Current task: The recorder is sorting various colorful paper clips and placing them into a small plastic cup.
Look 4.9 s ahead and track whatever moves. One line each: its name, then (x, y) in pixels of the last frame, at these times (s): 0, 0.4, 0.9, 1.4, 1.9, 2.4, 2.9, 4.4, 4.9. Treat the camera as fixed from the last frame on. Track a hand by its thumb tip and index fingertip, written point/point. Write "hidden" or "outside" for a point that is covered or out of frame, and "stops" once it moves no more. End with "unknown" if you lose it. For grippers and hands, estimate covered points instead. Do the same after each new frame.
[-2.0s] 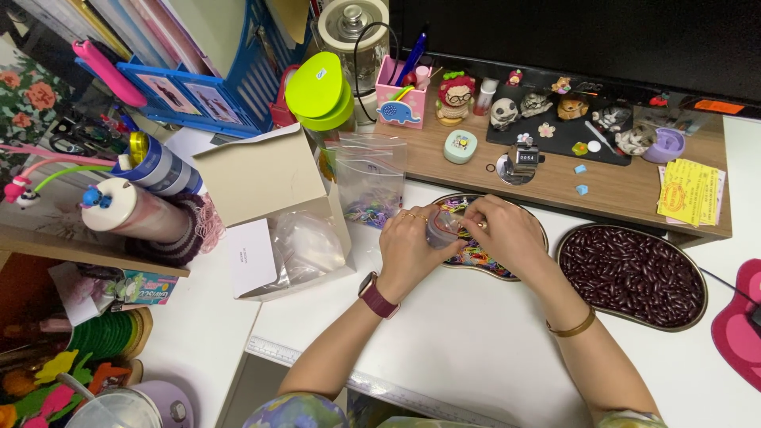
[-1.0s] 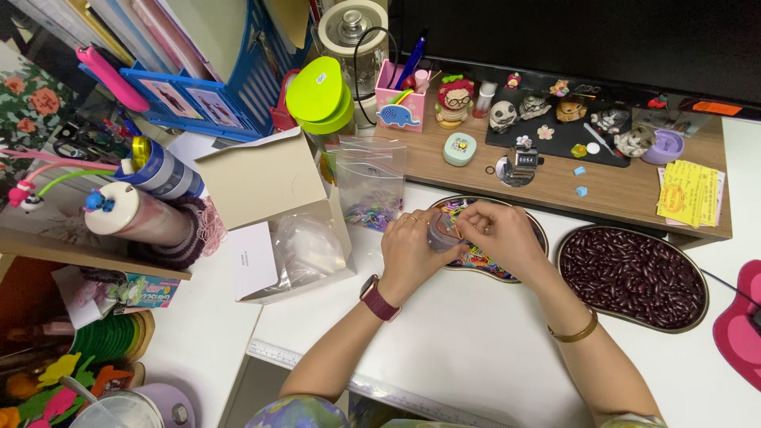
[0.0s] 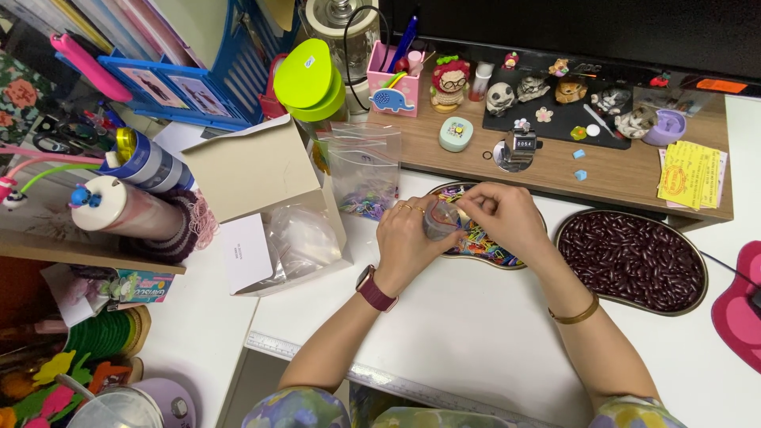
right hand: (468, 207)/(464, 204) (480, 233)/(484, 230) (473, 216)/(469, 216) (478, 239)/(484, 230) (464, 217)/(460, 209) (473, 237)/(468, 224) (474, 212)/(471, 214) (465, 235)/(460, 226) (477, 216)/(478, 216)

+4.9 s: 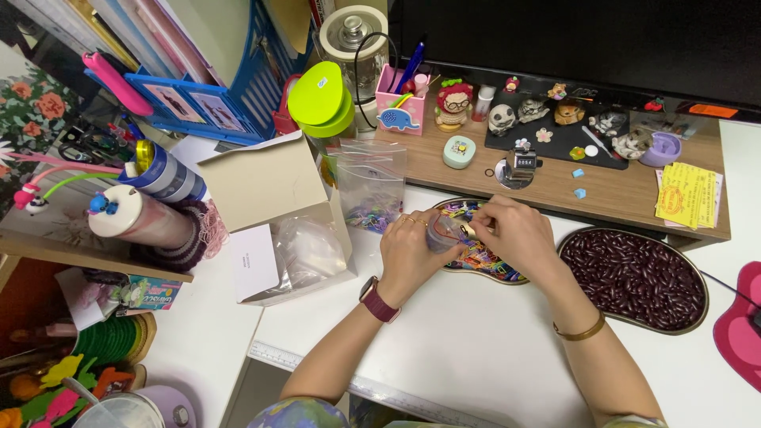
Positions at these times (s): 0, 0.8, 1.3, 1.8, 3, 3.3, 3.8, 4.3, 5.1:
right hand: (480, 228)/(481, 228) (469, 252)/(464, 238) (472, 221)/(469, 219) (499, 248)/(522, 234) (479, 231)/(481, 227) (475, 249)/(476, 242) (484, 239)/(483, 240) (475, 255)/(479, 236) (475, 224)/(474, 218)

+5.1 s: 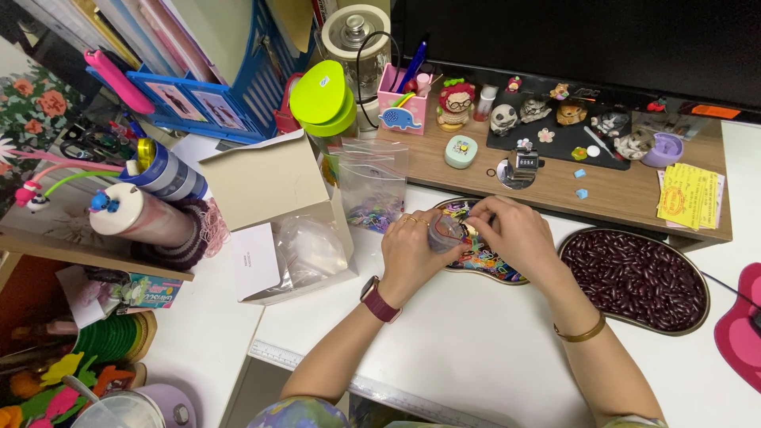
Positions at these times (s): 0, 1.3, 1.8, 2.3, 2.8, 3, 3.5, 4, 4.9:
right hand: (477, 225)/(476, 219) (473, 258)/(476, 235) (472, 225)/(469, 227) (477, 257)/(479, 238) (469, 228)/(466, 224) (477, 225)/(474, 222) (487, 242)/(490, 246) (478, 231)/(475, 228) (470, 227)/(468, 221)

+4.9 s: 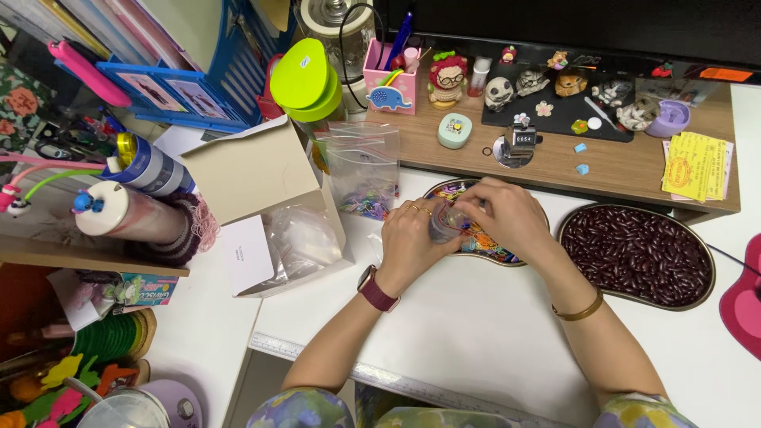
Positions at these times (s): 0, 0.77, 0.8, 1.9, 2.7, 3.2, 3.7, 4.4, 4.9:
pink paper clip: hidden hidden hidden hidden hidden hidden hidden (482, 217) (458, 212)
right hand: (466, 210)/(464, 204) (473, 221)/(469, 219) (474, 221)/(470, 219) (464, 222)/(462, 221) (473, 217)/(473, 215) (476, 225)/(479, 229) (469, 217)/(461, 209) (492, 223)/(493, 224) (473, 211)/(473, 208)

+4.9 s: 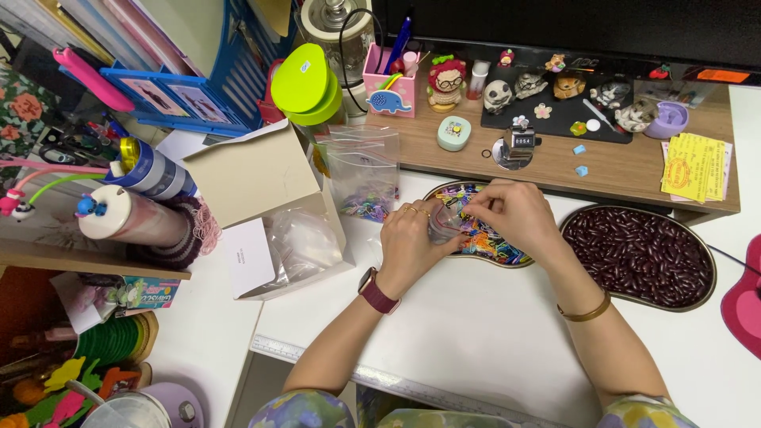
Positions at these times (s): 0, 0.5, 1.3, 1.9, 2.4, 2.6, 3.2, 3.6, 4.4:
right hand: (474, 213)/(474, 210) (473, 209)/(470, 205) (489, 217)/(488, 219) (481, 228)/(484, 229) (484, 219)/(477, 207) (477, 219)/(466, 212) (473, 212)/(465, 206) (490, 247)/(501, 232) (475, 211)/(467, 202)

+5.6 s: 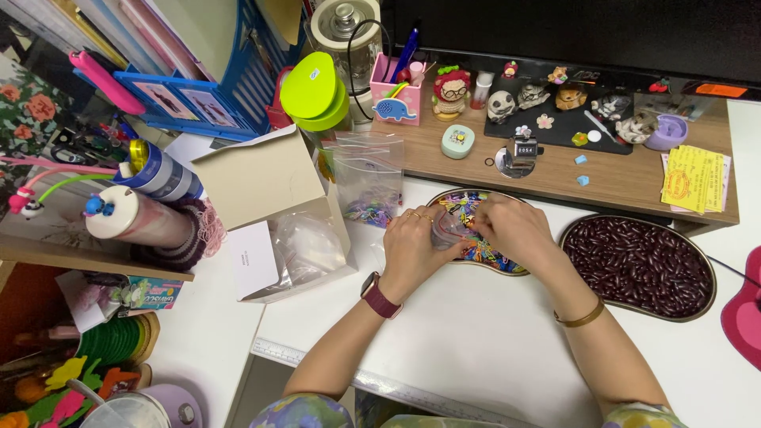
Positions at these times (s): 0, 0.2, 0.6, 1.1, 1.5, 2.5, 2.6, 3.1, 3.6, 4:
right hand: (482, 229)/(485, 229) (472, 222)/(474, 222) (474, 242)/(478, 222) (472, 243)/(475, 224) (477, 230)/(482, 233) (477, 218)/(475, 216) (475, 236)/(480, 215) (475, 236)/(476, 223) (474, 227)/(478, 228) (472, 223)/(473, 215)

